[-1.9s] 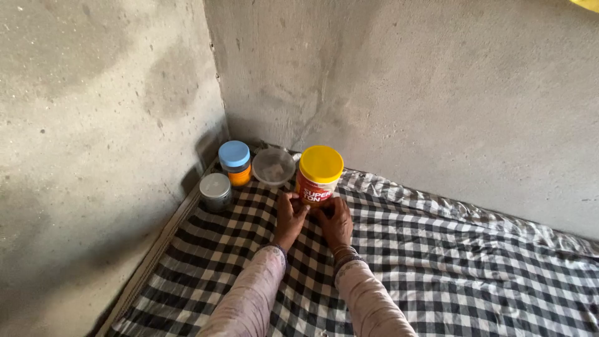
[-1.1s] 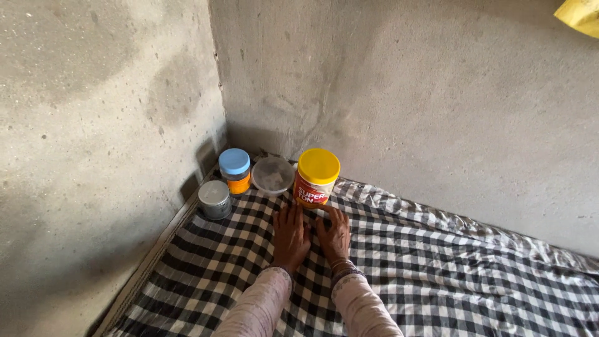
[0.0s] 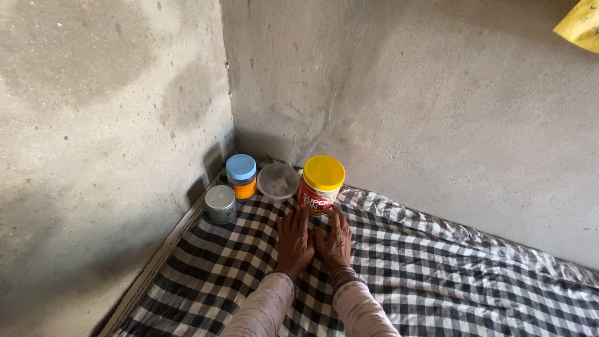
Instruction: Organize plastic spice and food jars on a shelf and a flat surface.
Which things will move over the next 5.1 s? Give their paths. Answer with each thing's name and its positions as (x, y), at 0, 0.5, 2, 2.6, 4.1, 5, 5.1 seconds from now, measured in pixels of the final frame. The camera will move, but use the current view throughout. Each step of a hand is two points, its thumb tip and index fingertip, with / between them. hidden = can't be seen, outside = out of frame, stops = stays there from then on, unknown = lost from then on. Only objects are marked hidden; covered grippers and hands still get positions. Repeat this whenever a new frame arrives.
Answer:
left hand: (312, 231)/(304, 206) (314, 230)/(305, 207) (275, 257)/(254, 214) (175, 309)/(129, 266) unknown
right hand: (318, 229)/(327, 208) (318, 230)/(327, 209) (281, 260)/(279, 217) (184, 310)/(152, 270) unknown

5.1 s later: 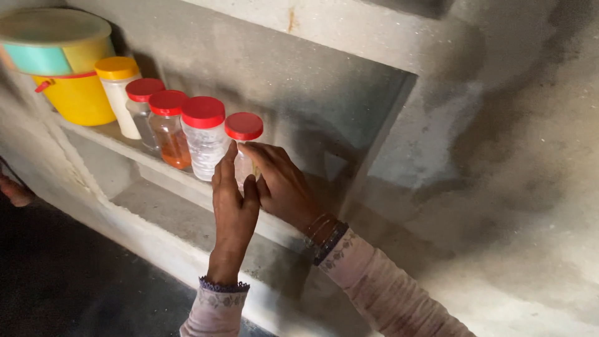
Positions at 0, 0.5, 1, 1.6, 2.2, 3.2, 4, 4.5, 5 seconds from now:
clear pickle jar with red lid and yellow label: (246, 152) (246, 152) (253, 164) (258, 192) (289, 203) (438, 254) outside outside outside
left hand: (249, 180)/(230, 143) (248, 170)/(225, 139) (257, 174)/(223, 140) (255, 179)/(227, 164) (272, 188)/(275, 169) (509, 264)/(474, 217) outside unknown
right hand: (258, 178)/(244, 143) (258, 163)/(249, 127) (259, 173)/(243, 145) (255, 171)/(259, 135) (313, 175)/(307, 150) (538, 303)/(519, 243) outside unknown

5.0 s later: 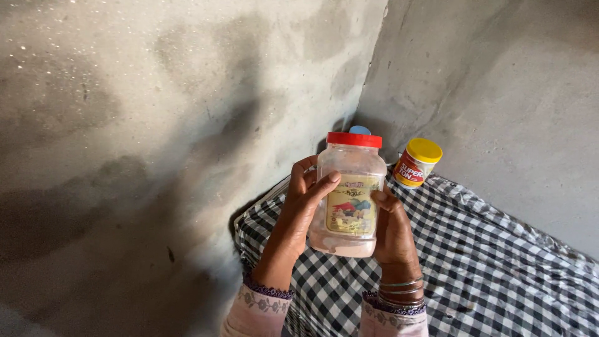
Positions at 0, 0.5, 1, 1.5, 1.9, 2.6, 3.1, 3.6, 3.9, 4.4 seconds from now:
clear pickle jar with red lid and yellow label: (347, 195) (361, 195) (365, 189) (349, 183) (350, 189) (349, 189) (352, 188) (357, 185) (361, 183) (369, 182)
left hand: (335, 178)/(319, 161) (352, 178)/(331, 161) (354, 183)/(336, 170) (365, 188)/(348, 166) (350, 191)/(318, 177) (324, 180)/(327, 178) (328, 178)/(331, 179) (345, 186)/(335, 175) (349, 189)/(336, 167) (359, 189)/(345, 164)
right hand: (379, 194)/(361, 177) (394, 194)/(376, 180) (380, 188)/(380, 169) (357, 200)/(372, 159) (379, 198)/(372, 169) (384, 198)/(377, 185) (383, 200)/(378, 185) (372, 209)/(386, 172) (367, 216)/(384, 171) (365, 219)/(378, 174)

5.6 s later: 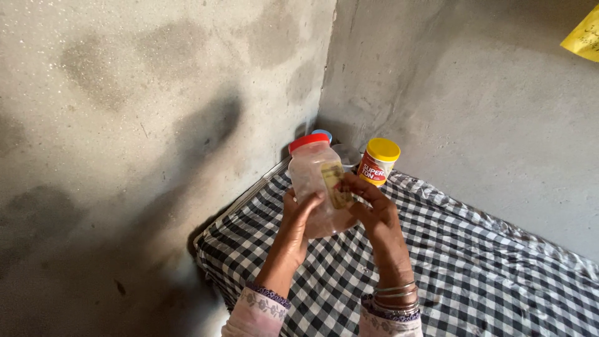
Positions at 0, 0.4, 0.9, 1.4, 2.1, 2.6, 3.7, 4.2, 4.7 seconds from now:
clear pickle jar with red lid and yellow label: (320, 186) (319, 193) (313, 200) (322, 207) (367, 203) (370, 198) (363, 185) (383, 191) (399, 188)
left hand: (321, 200)/(304, 184) (299, 198)/(312, 194) (287, 205)/(303, 205) (294, 213)/(302, 207) (344, 214)/(341, 201) (351, 216)/(339, 202) (345, 213)/(347, 199) (364, 223)/(347, 190) (381, 223)/(351, 190)
right hand: (349, 204)/(347, 175) (364, 202)/(350, 199) (348, 223)/(345, 207) (354, 235)/(351, 213) (402, 229)/(390, 209) (398, 228)/(394, 202) (397, 226)/(394, 192) (391, 221)/(393, 192) (419, 212)/(397, 190)

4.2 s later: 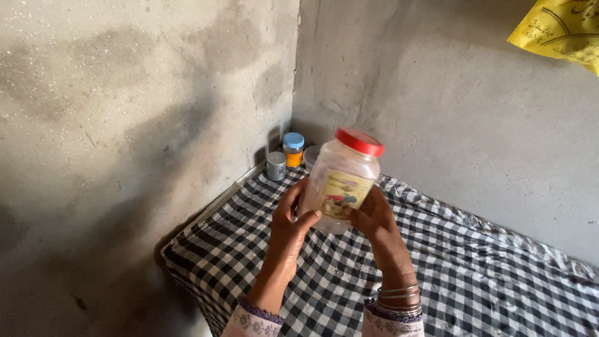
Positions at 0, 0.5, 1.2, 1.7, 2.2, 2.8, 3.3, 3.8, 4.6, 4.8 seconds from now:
clear pickle jar with red lid and yellow label: (341, 182) (357, 178) (360, 181) (370, 181) (362, 182) (357, 179) (359, 177) (355, 174) (359, 177) (359, 178)
left hand: (320, 214)/(307, 182) (335, 212)/(311, 182) (352, 221)/(319, 180) (349, 217)/(326, 187) (343, 216)/(326, 193) (340, 214)/(327, 193) (340, 213)/(327, 193) (337, 213)/(323, 193) (346, 216)/(326, 182) (347, 217)/(327, 183)
right hand: (346, 210)/(352, 182) (377, 202)/(360, 182) (378, 199)/(355, 193) (389, 201)/(369, 191) (385, 196)/(362, 185) (388, 193)/(364, 184) (380, 194)/(363, 187) (377, 194)/(365, 182) (380, 196)/(359, 186) (381, 197)/(360, 188)

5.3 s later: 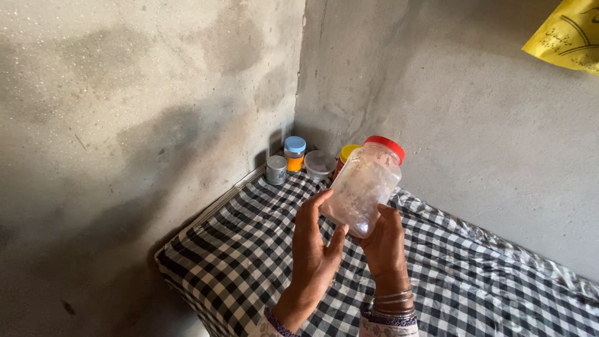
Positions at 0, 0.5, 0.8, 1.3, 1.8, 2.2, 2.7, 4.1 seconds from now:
clear pickle jar with red lid and yellow label: (362, 186) (366, 185) (360, 186) (340, 188) (323, 187) (323, 190) (317, 186) (354, 213)
left hand: (348, 226)/(329, 192) (344, 224)/(333, 199) (351, 229)/(321, 194) (355, 232)/(319, 195) (337, 222)/(324, 200) (313, 212)/(311, 204) (300, 205)/(309, 204) (339, 227)/(327, 217)
right hand: (383, 207)/(361, 196) (377, 207)/(370, 189) (358, 211)/(372, 190) (374, 205)/(359, 196) (370, 204)/(348, 201) (356, 214)/(348, 195) (345, 216)/(346, 192) (355, 239)/(360, 224)

